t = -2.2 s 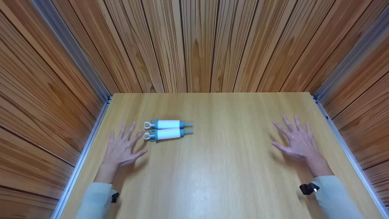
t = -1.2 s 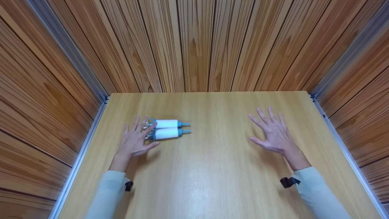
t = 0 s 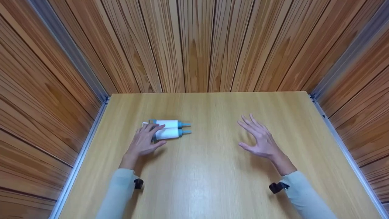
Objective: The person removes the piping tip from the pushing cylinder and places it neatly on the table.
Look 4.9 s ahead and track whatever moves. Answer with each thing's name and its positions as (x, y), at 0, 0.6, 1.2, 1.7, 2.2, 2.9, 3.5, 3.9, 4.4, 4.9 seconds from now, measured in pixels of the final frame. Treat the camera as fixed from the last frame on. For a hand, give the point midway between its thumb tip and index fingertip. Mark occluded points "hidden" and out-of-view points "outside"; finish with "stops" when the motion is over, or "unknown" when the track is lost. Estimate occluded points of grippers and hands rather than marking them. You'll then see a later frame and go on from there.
white piping cylinder with plunger: (164, 134) (164, 134) (164, 134) (164, 133) (165, 133) (166, 134) (172, 135) (176, 134) (184, 133) (190, 131)
blue piping tip: (184, 132) (184, 132) (184, 132) (184, 132) (184, 132) (185, 132) (192, 134) (196, 133) (204, 132) (212, 131)
left hand: (168, 134) (166, 137) (165, 137) (164, 136) (165, 135) (164, 136) (170, 137) (174, 136) (181, 135) (188, 134)
right hand: (242, 134) (243, 133) (245, 133) (246, 131) (248, 128) (245, 130) (240, 132) (238, 131) stops

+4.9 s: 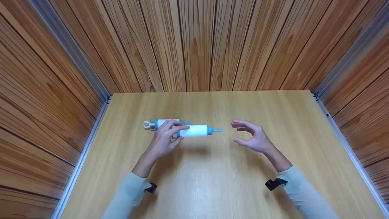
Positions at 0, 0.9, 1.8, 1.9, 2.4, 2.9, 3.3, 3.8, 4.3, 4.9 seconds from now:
white piping cylinder with plunger: (191, 131) (203, 129) (207, 133) (208, 134) (208, 136) (207, 137) stops
blue piping tip: (213, 130) (226, 129) (231, 135) (231, 135) (232, 136) stops
left hand: (190, 133) (202, 131) (205, 135) (206, 136) (208, 138) (206, 139) stops
right hand: (237, 132) (230, 131) (229, 136) stops

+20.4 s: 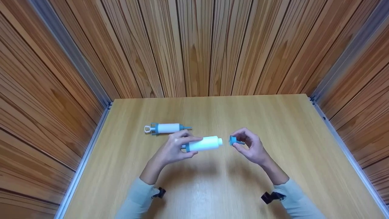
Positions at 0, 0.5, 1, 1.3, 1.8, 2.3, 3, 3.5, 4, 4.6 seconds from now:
white piping cylinder with plunger: (202, 144) (200, 141) (198, 139) (195, 140) (192, 142) (190, 144) (188, 148) stops
left hand: (202, 146) (201, 144) (199, 142) (197, 142) (194, 144) (191, 146) (189, 149) stops

